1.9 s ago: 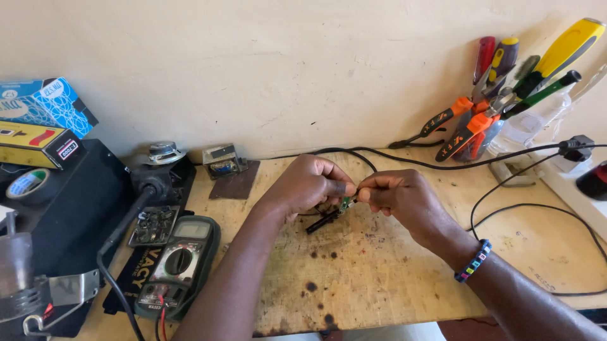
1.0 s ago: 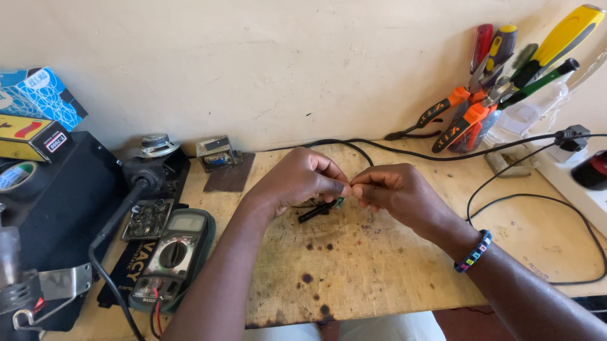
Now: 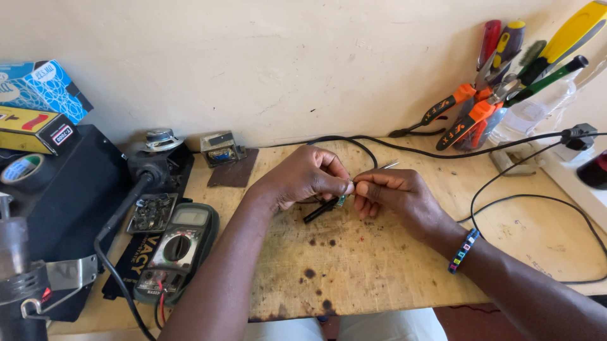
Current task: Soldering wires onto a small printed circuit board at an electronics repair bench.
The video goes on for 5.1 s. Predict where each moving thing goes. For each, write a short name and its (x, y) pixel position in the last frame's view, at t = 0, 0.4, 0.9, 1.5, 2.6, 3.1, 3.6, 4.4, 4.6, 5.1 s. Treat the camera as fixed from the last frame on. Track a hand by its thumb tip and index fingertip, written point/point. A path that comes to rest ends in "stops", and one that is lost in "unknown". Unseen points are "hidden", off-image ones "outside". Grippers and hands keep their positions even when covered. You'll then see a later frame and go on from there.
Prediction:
small green circuit board: (341, 201) (342, 198) (342, 199) (340, 200) (342, 202) (348, 200) (359, 195) (352, 197) (347, 224) (347, 224)
left hand: (350, 194)/(350, 186) (351, 191)/(349, 182) (349, 193)/(348, 183) (347, 198)/(345, 187) (354, 199)/(354, 187) (362, 194)/(359, 185) (372, 184)/(358, 193) (372, 182)/(358, 189) (391, 162)/(381, 167) (556, 254)/(576, 260)

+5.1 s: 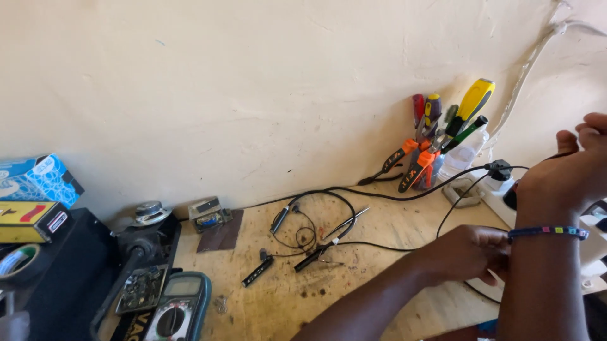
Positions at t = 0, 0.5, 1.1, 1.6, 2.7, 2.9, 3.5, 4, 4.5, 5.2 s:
black charging cable: (555, 157) (507, 196) (448, 173) (476, 170) (375, 241) (400, 171) (384, 170) (381, 174) (364, 153) (358, 154)
left hand: (503, 261)/(518, 264) (508, 222)/(511, 220) (445, 150)/(456, 173) (497, 257)/(496, 260) (391, 203)/(398, 208) (393, 176)/(403, 178) (371, 187)/(379, 186) (363, 191)/(372, 186) (345, 175)/(353, 170) (344, 174)/(347, 170)
right hand: (581, 133)/(589, 122) (550, 139)/(556, 125) (462, 166)/(449, 180) (509, 85)/(514, 89) (511, 141)/(548, 113) (542, 114)/(535, 113) (507, 155)/(503, 150) (475, 155)/(472, 160) (563, 115)/(574, 109) (359, 231)/(349, 229)

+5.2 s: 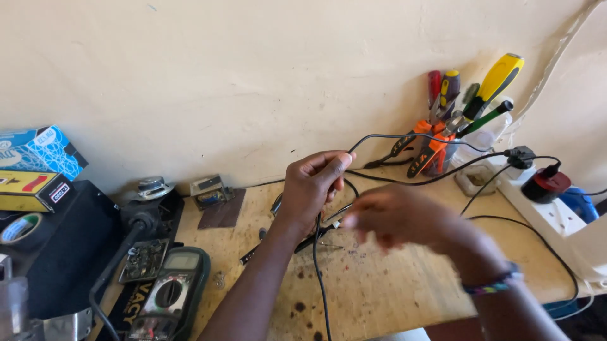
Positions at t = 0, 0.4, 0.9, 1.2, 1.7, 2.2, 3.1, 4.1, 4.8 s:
small green circuit board: (332, 246) (332, 246) (332, 246) (332, 246) (332, 246) (336, 247) (321, 209) stops
black charging cable: (362, 140) (349, 170) (410, 119) (354, 178) (343, 152) (339, 173) (332, 199) stops
left hand: (346, 162)/(350, 157) (344, 159)/(363, 179) (326, 174)/(341, 173) (338, 182)/(347, 178) (330, 190)/(324, 173) (343, 258)/(344, 250) (316, 199)/(319, 199) stops
right hand: (359, 222)/(350, 219) (356, 162)/(350, 168) (548, 70)/(524, 91) (366, 172)/(363, 165) (367, 163)/(345, 152) (348, 175)/(338, 171) (340, 190)/(339, 206) (338, 189)/(342, 207) (338, 191)/(344, 210)

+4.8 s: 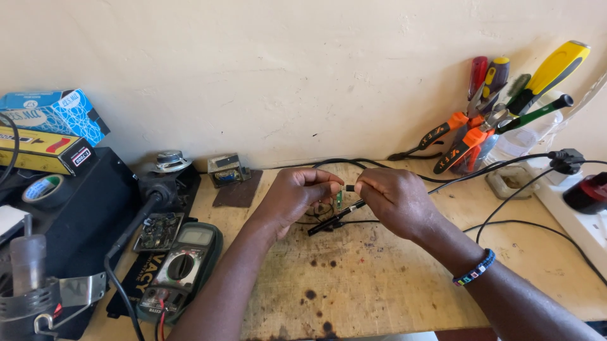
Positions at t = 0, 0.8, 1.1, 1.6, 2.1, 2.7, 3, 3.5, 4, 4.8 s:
small green circuit board: (339, 197) (340, 203) (339, 202) (341, 192) (345, 202) (346, 218) stops
black charging cable: (351, 188) (350, 193) (349, 191) (351, 184) (359, 197) (360, 224) (360, 224) (359, 225) (359, 225) (361, 220)
left hand: (339, 187)/(340, 183) (343, 193)/(344, 186) (341, 190)/(343, 183) (333, 187)/(339, 182) (341, 223)/(341, 202) (340, 225)/(345, 209) stops
right hand: (360, 178)/(365, 198) (358, 182)/(361, 201) (356, 182)/(360, 199) (360, 177)/(360, 193) (367, 197)/(363, 200) (366, 223)/(360, 223) (365, 222)/(360, 222) (365, 222)/(360, 222) (364, 223)/(360, 223) (365, 217)/(360, 219)

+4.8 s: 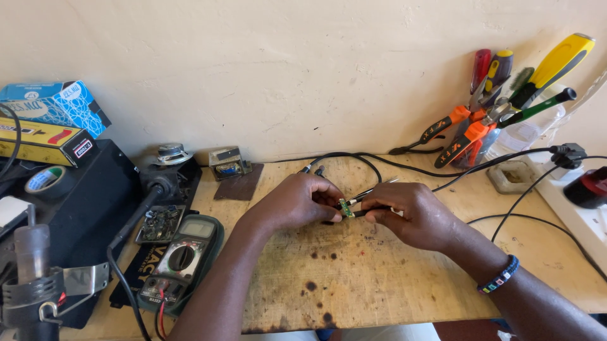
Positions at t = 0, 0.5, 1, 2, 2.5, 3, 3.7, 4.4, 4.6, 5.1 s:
small green circuit board: (346, 208) (355, 195) (352, 198) (352, 198) (351, 198) (346, 194) (341, 190) (342, 190) (333, 183) (329, 176)
black charging cable: (360, 213) (364, 199) (365, 195) (364, 193) (363, 192) (362, 193) (395, 204) stops
black neckband earphones: (362, 195) (362, 195) (362, 195) (362, 195) (362, 195) (362, 195) (362, 195) (362, 195) (328, 204) (321, 202)
left hand: (342, 220)/(345, 202) (354, 213)/(359, 193) (341, 183)/(348, 177) (342, 188)/(351, 183) (345, 189)/(353, 184) (355, 194)/(359, 188) (345, 176)/(347, 177) (342, 178)/(345, 177) (333, 167)/(338, 168) (331, 158)/(335, 166)
right hand: (364, 210)/(360, 213) (371, 189)/(364, 196) (371, 189)/(365, 194) (373, 188)/(367, 196) (373, 188)/(366, 194) (370, 186)/(364, 192) (406, 200)/(400, 201) (380, 182)/(370, 180) (353, 196)/(348, 188) (340, 195)/(343, 195)

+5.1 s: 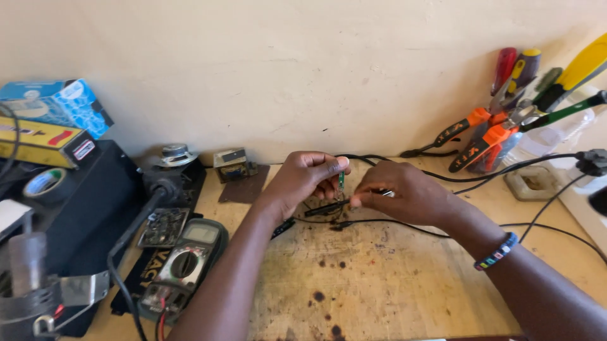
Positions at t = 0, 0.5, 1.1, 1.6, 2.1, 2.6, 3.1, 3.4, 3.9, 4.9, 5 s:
small green circuit board: (341, 180) (338, 182) (349, 185) (354, 182) (358, 170) (356, 161) (358, 163) (358, 164) (354, 173) (357, 245) (357, 244)
black neckband earphones: (332, 207) (331, 204) (339, 207) (338, 205) (365, 187) (362, 179) (363, 178) (364, 178) (362, 185) (371, 206) (372, 207)
left hand: (344, 161)/(348, 170) (344, 167)/(344, 167) (357, 168)/(351, 167) (346, 191)/(351, 188) (350, 189)/(349, 179) (344, 171)/(344, 162) (345, 171)/(347, 160) (346, 172)/(348, 160) (349, 185)/(351, 172) (352, 242)/(353, 245) (353, 240)/(355, 243)
right hand: (353, 200)/(355, 200) (353, 175)/(347, 168) (352, 184)/(355, 163) (358, 184)/(363, 169) (362, 179)/(372, 162) (368, 174)/(376, 159) (368, 176)/(377, 161) (368, 177)/(378, 162) (364, 182)/(371, 168) (378, 212)/(372, 205) (376, 213)/(374, 208)

